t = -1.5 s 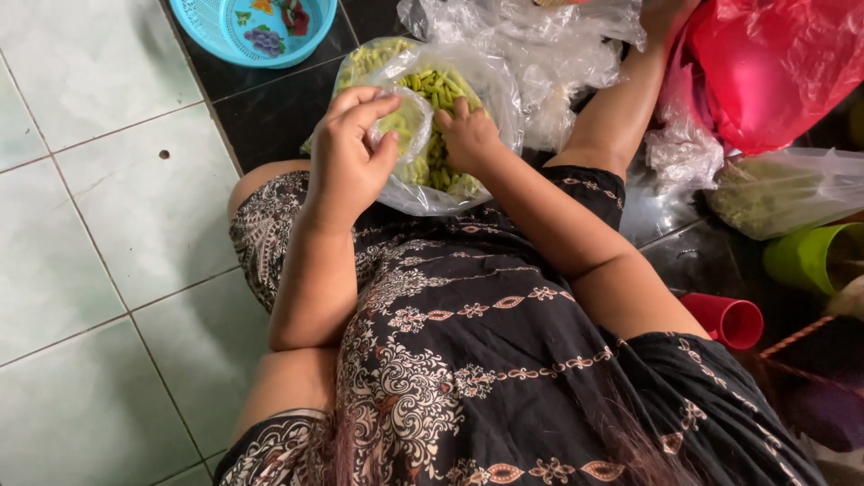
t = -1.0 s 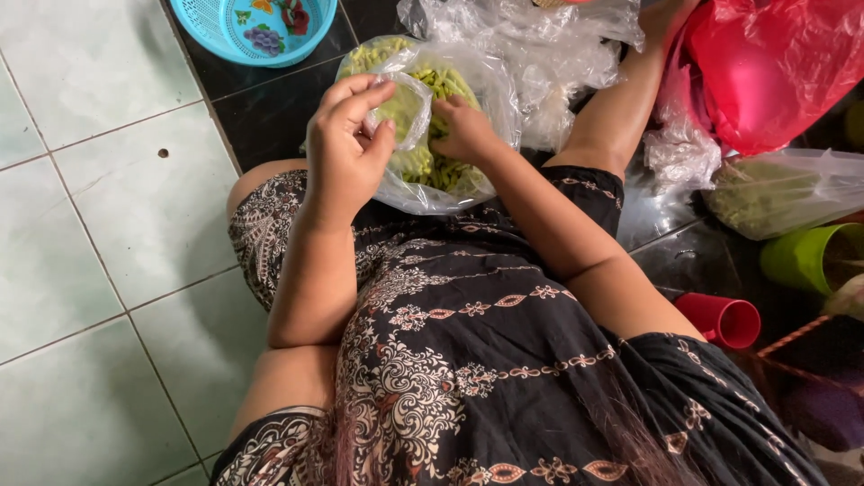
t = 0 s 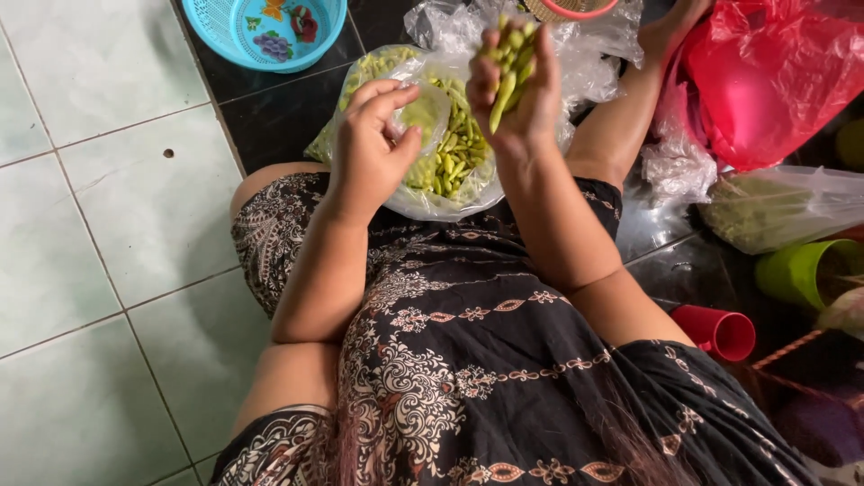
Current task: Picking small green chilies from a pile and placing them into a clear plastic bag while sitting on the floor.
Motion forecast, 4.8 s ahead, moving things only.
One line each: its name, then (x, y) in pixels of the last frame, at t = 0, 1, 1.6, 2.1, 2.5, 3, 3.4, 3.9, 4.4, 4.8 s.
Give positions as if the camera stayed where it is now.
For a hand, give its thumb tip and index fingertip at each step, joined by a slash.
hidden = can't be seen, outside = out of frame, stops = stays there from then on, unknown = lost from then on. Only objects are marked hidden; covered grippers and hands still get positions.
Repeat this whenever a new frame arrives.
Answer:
small clear plastic bag with chilies: (421, 124) (419, 123) (430, 115) (384, 108) (375, 112) (373, 107) (378, 116) (382, 123) (404, 121) (427, 106)
handful of green chilies: (510, 65) (459, 80) (432, 115) hidden hidden hidden hidden hidden hidden hidden
handful of green chilies: hidden hidden hidden hidden hidden hidden hidden (430, 124) (461, 103) (492, 54)
left hand: (416, 128)/(415, 91) (436, 129)/(435, 98) (431, 123)/(430, 96) (355, 100)/(358, 52) (340, 108)/(341, 57) (337, 100)/(338, 52) (350, 109)/(353, 64) (363, 117)/(366, 77) (387, 119)/(394, 80) (416, 111)/(421, 69)
right hand: (540, 25)/(508, 35) (484, 42)/(481, 39) (509, 57)/(481, 52) (433, 125)/(407, 82) (398, 175)/(405, 114) (406, 169)/(408, 124) (420, 150)/(407, 116) (420, 131)/(417, 111) (473, 68)/(449, 80) (514, 15)/(492, 11)

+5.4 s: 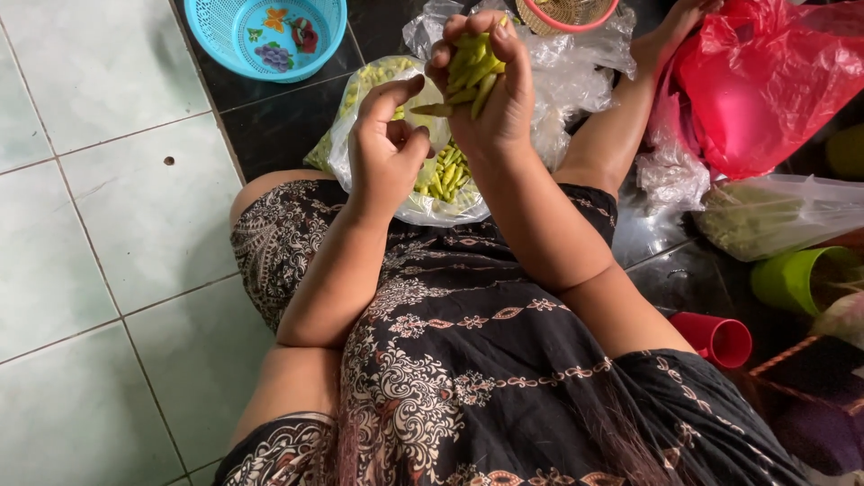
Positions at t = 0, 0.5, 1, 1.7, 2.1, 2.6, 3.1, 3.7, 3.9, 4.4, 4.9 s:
small clear plastic bag with chilies: (424, 116) (422, 116) (419, 116) (420, 119) (423, 122) (395, 118) (416, 128) (421, 124) (434, 112) (437, 102) (432, 105)
handful of green chilies: (471, 72) (463, 84) (457, 87) hidden hidden hidden hidden hidden hidden hidden hidden
handful of green chilies: hidden hidden hidden hidden hidden hidden hidden (466, 119) (513, 64) (480, 40) (436, 73)
left hand: (417, 129)/(420, 86) (415, 130)/(414, 84) (414, 130)/(410, 83) (411, 126)/(401, 75) (403, 119)/(419, 99) (370, 106)/(378, 66) (401, 112)/(409, 81) (400, 112)/(414, 85) (418, 97)/(429, 65) (427, 90)/(433, 56) (411, 89)/(422, 55)
right hand: (492, 38)/(476, 33) (483, 47)/(465, 51) (482, 51)/(458, 54) (441, 70)/(430, 52) (427, 61)/(428, 57) (438, 199)/(423, 134) (456, 174)/(440, 148) (457, 122)/(457, 112) (506, 42)/(509, 35) (486, 6)/(482, 13) (489, 17)/(482, 4)

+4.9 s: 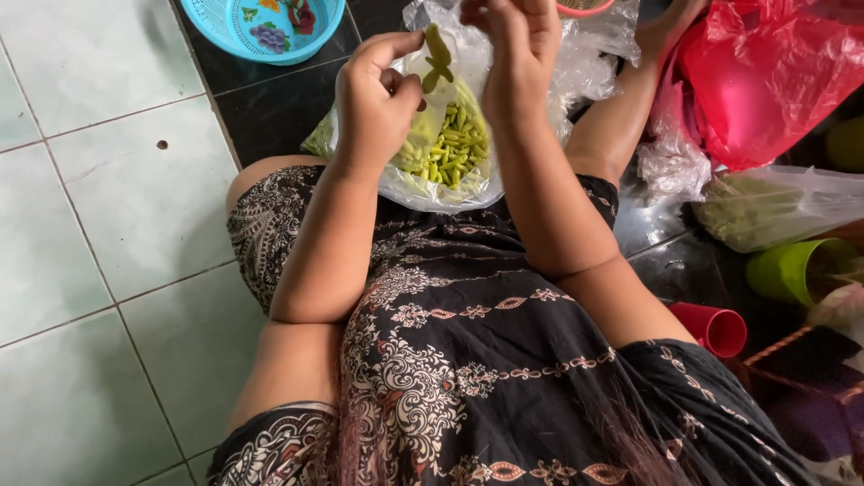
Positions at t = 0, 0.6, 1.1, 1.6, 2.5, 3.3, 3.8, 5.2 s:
small clear plastic bag with chilies: (432, 92) (423, 95) (422, 94) (412, 96) (423, 62) (455, 142) (496, 151) (474, 135)
left hand: (411, 75)/(422, 39) (394, 57)/(409, 40) (377, 55)/(383, 52) (362, 48)/(370, 20) (437, 112)/(442, 131) (466, 145)/(451, 135) (530, 89)/(521, 93) (450, 150)/(478, 123)
right hand: outside (448, 57)/(455, 38) (467, 50)/(475, 38) (474, 57)/(482, 21) unknown

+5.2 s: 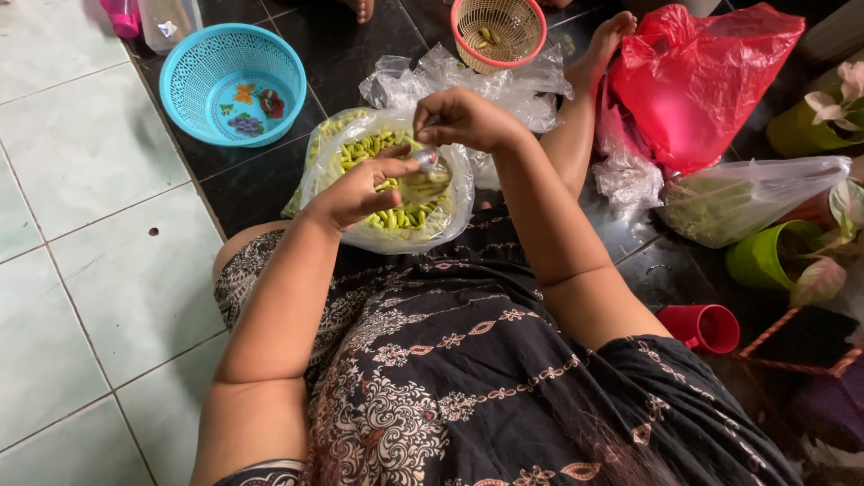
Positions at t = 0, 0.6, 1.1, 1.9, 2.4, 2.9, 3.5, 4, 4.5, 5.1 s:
small clear plastic bag with chilies: (425, 180) (404, 182) (403, 176) (403, 178) (399, 185) (397, 193) (408, 204) (445, 137) hidden hidden
left hand: (398, 195)/(429, 169) (397, 168)/(411, 172) (426, 207)/(413, 167) (404, 193)/(408, 159) (384, 197)/(405, 164) (387, 199)/(397, 172) (409, 215)/(412, 186) (298, 167)/(296, 160) (258, 200)/(261, 194) (264, 187)/(271, 188)
right hand: (417, 142)/(419, 141) (388, 140)/(399, 139) (400, 159)/(403, 150) (409, 146)/(413, 134) (396, 192)/(392, 140) (391, 203)/(393, 165) (390, 193)/(389, 184) (476, 87)/(469, 100) (500, 71)/(502, 59) (458, 98)/(460, 104)

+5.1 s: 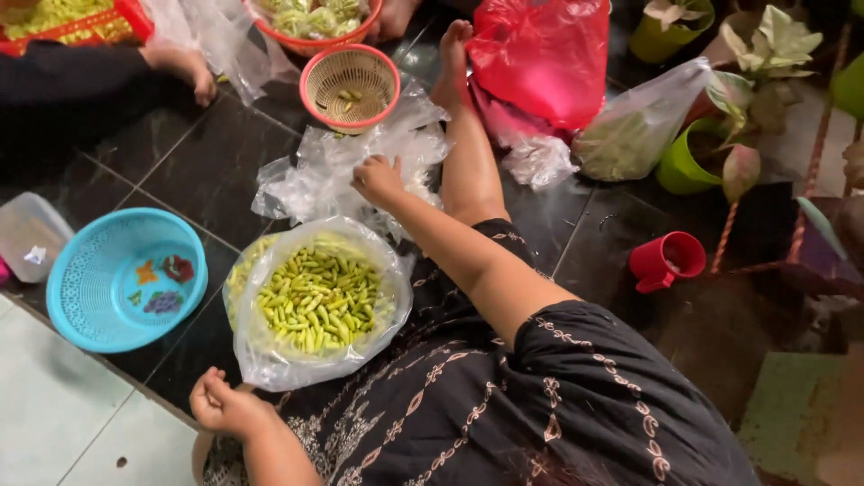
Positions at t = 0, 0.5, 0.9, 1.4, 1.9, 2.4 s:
small empty clear plastic bag: (367, 182) (383, 205) (353, 279) (324, 310) (297, 317) (286, 304)
left hand: (206, 378)/(213, 373) (257, 359)/(236, 350) (359, 301)/(355, 299) (301, 338)/(321, 345) (322, 321)/(309, 320) (321, 322)/(318, 323)
right hand: (351, 181)/(357, 184) (375, 187)/(377, 188) (350, 252)/(366, 238) (350, 216)/(354, 210) (310, 335)/(319, 338) (326, 286)/(320, 270)

